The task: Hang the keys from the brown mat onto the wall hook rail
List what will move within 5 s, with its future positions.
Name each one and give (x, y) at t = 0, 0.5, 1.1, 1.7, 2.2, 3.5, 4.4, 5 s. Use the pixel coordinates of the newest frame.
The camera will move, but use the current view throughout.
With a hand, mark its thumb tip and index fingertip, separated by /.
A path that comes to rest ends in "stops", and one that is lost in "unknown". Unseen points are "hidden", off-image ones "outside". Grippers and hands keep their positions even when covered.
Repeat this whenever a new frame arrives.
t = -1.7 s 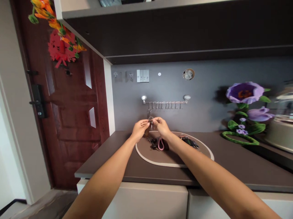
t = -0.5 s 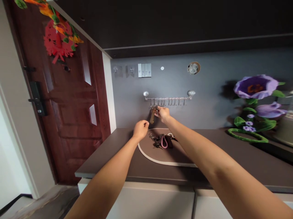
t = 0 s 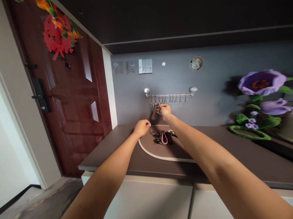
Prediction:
ring of silver keys: (152, 134) (152, 134) (152, 134) (152, 134) (155, 132) (158, 123) (160, 107) (158, 107)
left hand: (150, 125)/(151, 125) (150, 129)/(152, 128) (149, 132)/(152, 132) (149, 129)/(150, 131) (151, 125)/(151, 126) (153, 121)/(152, 121) (155, 128)/(155, 129) (155, 127)/(155, 129)
right hand: (159, 106)/(159, 106) (161, 114)/(161, 112) (158, 127)/(156, 126) (157, 129)/(155, 129) (156, 129)/(154, 128) (159, 119)/(159, 120) (163, 105)/(164, 105) (161, 103)/(162, 102)

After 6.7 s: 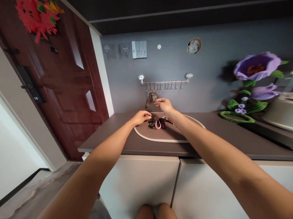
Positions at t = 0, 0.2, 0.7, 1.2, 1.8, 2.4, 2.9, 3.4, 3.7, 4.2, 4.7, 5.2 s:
black-headed key on ring: (152, 122) (152, 122) (152, 122) (151, 119) (150, 114) (151, 113) (152, 113) (155, 111) (158, 106) (159, 92) stops
left hand: (152, 118)/(152, 117) (152, 120)/(152, 119) (152, 122)/(152, 122) (150, 117)/(150, 117) (149, 111)/(148, 110) (149, 111)/(149, 110) (151, 112)/(151, 112) (152, 116)/(151, 116) stops
right hand: (157, 103)/(156, 101) (156, 110)/(155, 109) (156, 115)/(154, 114) (155, 114)/(153, 114) (152, 114)/(151, 113) (153, 111)/(151, 112) (154, 110)/(153, 111) (156, 108)/(156, 110) (160, 103)/(159, 105) (162, 90)/(161, 91) (161, 90)/(160, 90) (160, 92)/(160, 93)

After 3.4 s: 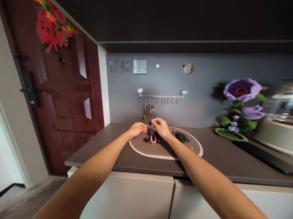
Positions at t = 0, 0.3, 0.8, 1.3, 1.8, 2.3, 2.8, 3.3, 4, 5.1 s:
black-headed key on ring: (150, 123) (154, 119) (156, 105) stops
black-headed key on ring: (146, 140) (146, 140) (146, 140) (146, 140) (146, 140) (146, 140) (146, 140) (146, 140) (147, 136) (146, 131)
left hand: (148, 128)/(146, 128) (148, 130)/(148, 130) (147, 130)/(147, 130) (147, 129)/(148, 130) (148, 130)/(148, 130) (148, 131)/(148, 131) (148, 133)/(147, 133) (146, 139)/(147, 137) (146, 133)/(147, 133) (146, 125)/(145, 124)
right hand: (152, 121)/(152, 122) (156, 116)/(155, 118) (158, 104)/(157, 104) (157, 103)/(156, 104) (157, 105)/(156, 106) (157, 110)/(156, 109) (153, 122)/(152, 121) (153, 129)/(150, 128) (152, 128)/(150, 127) (148, 127)/(148, 127)

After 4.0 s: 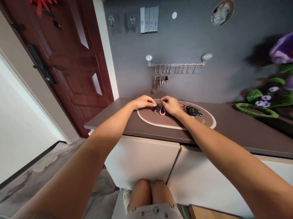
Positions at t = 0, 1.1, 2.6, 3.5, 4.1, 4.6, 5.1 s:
black-headed key on ring: (157, 109) (156, 104) (172, 76) (170, 78) stops
left hand: (156, 106)/(156, 106) (156, 97)/(156, 98) (157, 104)/(158, 107) (157, 105)/(158, 107) (157, 105)/(158, 107) stops
right hand: (163, 102)/(160, 101) (159, 100)/(158, 101) (176, 72)/(175, 73) (173, 75)/(172, 76) (173, 79)/(172, 78) (171, 82)/(172, 80) (166, 96)/(166, 93)

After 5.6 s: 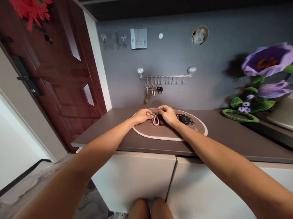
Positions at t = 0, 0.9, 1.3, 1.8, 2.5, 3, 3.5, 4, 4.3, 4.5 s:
keys with pink loop strap: (156, 120) (156, 119) (149, 113) (153, 112) (155, 111) (156, 112) (160, 109) (171, 100) (170, 95) (169, 93)
left hand: (153, 117)/(152, 115) (150, 115)/(150, 114) (148, 108)/(147, 108) (152, 106)/(151, 105) (149, 105)/(150, 103) (149, 107)/(150, 106) (158, 110)/(157, 111) (159, 103)/(159, 106) (156, 106)/(156, 110) (155, 106)/(155, 111)
right hand: (160, 111)/(158, 109) (160, 110)/(158, 109) (160, 109)/(157, 108) (154, 107)/(153, 106) (158, 104)/(156, 105) (161, 101)/(159, 104) (163, 100)/(161, 102) (171, 89)/(170, 92) (171, 85)/(171, 87) (170, 83)/(170, 84)

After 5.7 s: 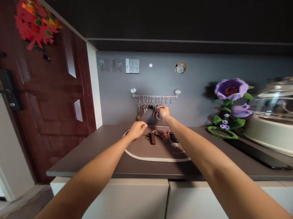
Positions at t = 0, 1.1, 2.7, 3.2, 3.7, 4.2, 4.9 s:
left hand: (147, 126)/(147, 129) (150, 135)/(151, 134) (152, 137)/(153, 138) (150, 136)/(154, 130) (150, 133)/(153, 125) (150, 130)/(152, 122) (149, 125)/(151, 117)
right hand: (158, 108)/(157, 107) (158, 128)/(154, 127) (155, 130)/(151, 129) (155, 129)/(151, 128) (156, 128)/(152, 125) (156, 127)/(152, 125) (154, 124)/(151, 122)

